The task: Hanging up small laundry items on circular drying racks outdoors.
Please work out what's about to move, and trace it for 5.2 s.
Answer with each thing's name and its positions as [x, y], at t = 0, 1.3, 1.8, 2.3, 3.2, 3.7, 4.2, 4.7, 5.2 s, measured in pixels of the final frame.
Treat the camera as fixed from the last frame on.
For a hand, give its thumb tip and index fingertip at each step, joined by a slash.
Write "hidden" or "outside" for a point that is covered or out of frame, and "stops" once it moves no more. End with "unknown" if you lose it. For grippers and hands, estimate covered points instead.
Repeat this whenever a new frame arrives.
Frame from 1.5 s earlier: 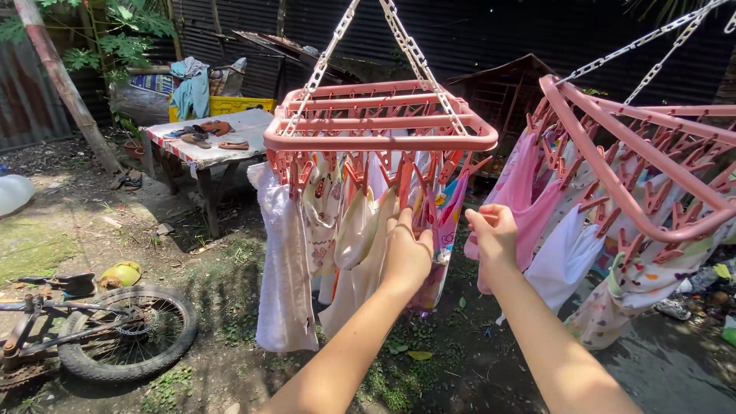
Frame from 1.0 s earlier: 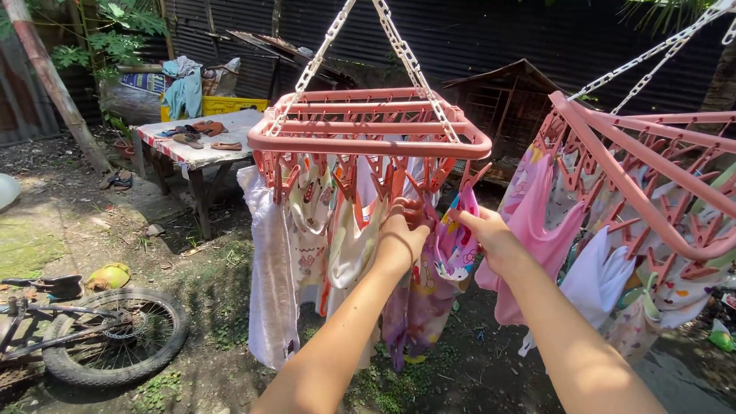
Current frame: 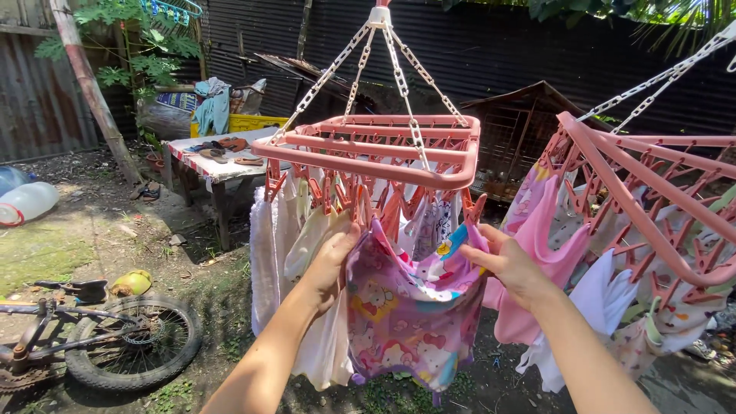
pink rectangular clip drying rack: [377, 144] [364, 143] [373, 140] [374, 144] [375, 144] [372, 143] [382, 149] [376, 139] [359, 139]
pink and purple cartoon-print garment: [412, 305] [374, 289] [377, 300] [378, 305] [383, 311] [382, 305] [397, 308] [380, 311] [381, 336]
left hand: [366, 235]/[375, 237] [379, 228]/[383, 233] [388, 227]/[395, 234] [380, 229]/[379, 233] [372, 212]/[380, 208] [370, 213]/[379, 209] [434, 248]/[426, 228] [385, 268]/[372, 263] [451, 227]/[455, 186]
right hand: [463, 246]/[458, 232] [395, 182]/[415, 178] [395, 177]/[414, 173] [388, 181]/[405, 176] [388, 181]/[403, 175] [379, 200]/[395, 179] [462, 213]/[468, 187] [407, 285]/[406, 269] [376, 336]/[384, 340]

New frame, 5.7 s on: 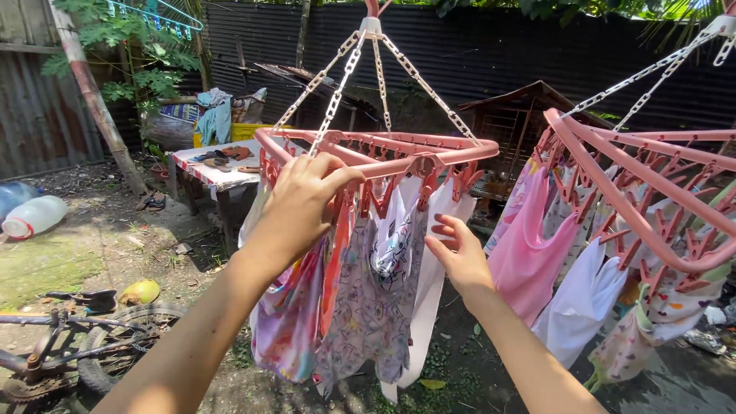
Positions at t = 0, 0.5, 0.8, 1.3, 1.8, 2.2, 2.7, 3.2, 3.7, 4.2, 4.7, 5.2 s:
pink rectangular clip drying rack: [374, 149] [390, 145] [384, 142] [376, 143] [385, 143] [388, 142] [376, 143] [376, 143] [376, 143] [369, 141] [374, 140] [389, 138]
gray doodle-print garment: [370, 293] [381, 302] [382, 303] [377, 304] [378, 303] [380, 304] [385, 307] [397, 301] [405, 306] [395, 303] [381, 294] [368, 292]
left hand: [338, 205]/[358, 174] [293, 194]/[327, 158] [390, 209]/[390, 186] [410, 211]/[408, 207] [420, 215]/[416, 222] [420, 213]/[419, 214] [418, 218]/[418, 215] [440, 227]/[435, 229] [444, 219]/[432, 221] [438, 208]/[434, 215] [412, 202]/[406, 206] [401, 198]/[404, 199]
right hand: [427, 239]/[432, 219] [426, 222]/[417, 234] [419, 220]/[406, 228] [424, 177]/[421, 174] [437, 156]/[426, 161] [447, 172]/[434, 176] [426, 232]/[418, 240] [447, 216]/[444, 219] [447, 219]/[443, 222] [431, 165]/[430, 161] [427, 168]/[423, 163] [431, 165]/[423, 159]

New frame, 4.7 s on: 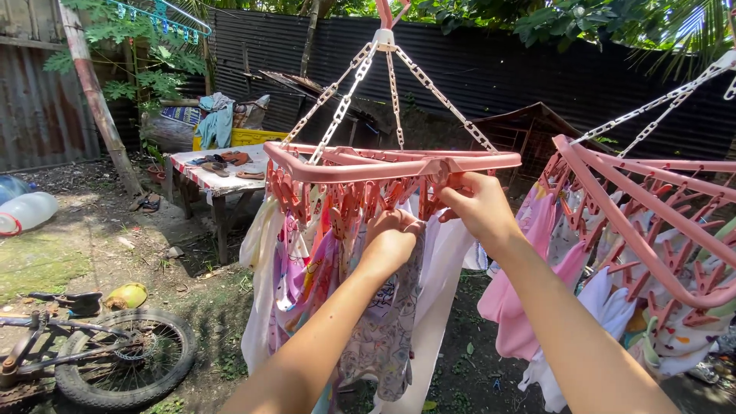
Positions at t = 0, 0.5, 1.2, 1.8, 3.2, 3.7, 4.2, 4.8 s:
pink rectangular clip drying rack: [385, 161] [401, 160] [400, 160] [392, 164] [408, 164] [399, 161] [394, 157] [418, 168]
gray doodle-print garment: [385, 316] [373, 314] [383, 315] [372, 332] [372, 332] hidden hidden hidden
left hand: [420, 223]/[414, 227] [410, 219]/[412, 220] [415, 216]/[414, 217] [433, 249]/[426, 216] [324, 202]/[327, 184] [396, 214]/[398, 194] [349, 202]/[350, 184] [375, 260]/[355, 227]
right hand: [438, 191]/[433, 186] [442, 189]/[434, 182] [435, 183]/[427, 184] [442, 196]/[438, 191] [511, 202]/[497, 168] [459, 227]/[445, 194] [368, 219]/[363, 200] [357, 200]/[361, 199]

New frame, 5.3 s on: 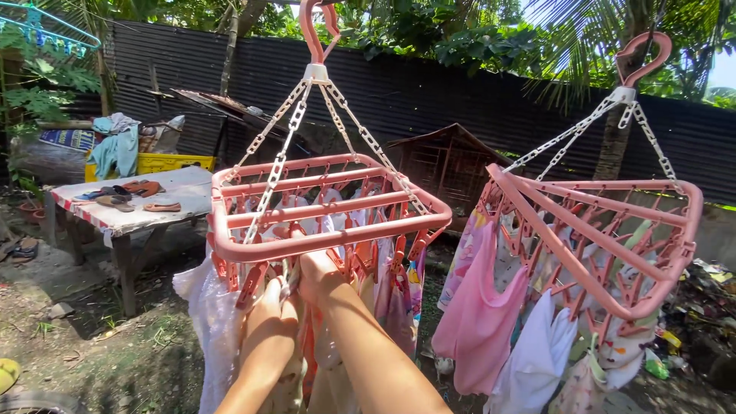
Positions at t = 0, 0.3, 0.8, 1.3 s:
pink rectangular clip drying rack: [324, 205] [307, 200] [331, 191] [353, 196]
cream printed baby garment: [287, 334] [271, 330] [251, 381] [256, 377]
left hand: [287, 298]/[284, 284] [274, 300]/[275, 288] [274, 305]/[276, 305] [282, 318]/[276, 326]
right hand: [287, 239]/[276, 243] [287, 227]/[284, 232] [295, 246]/[299, 238] [270, 235]/[259, 235]

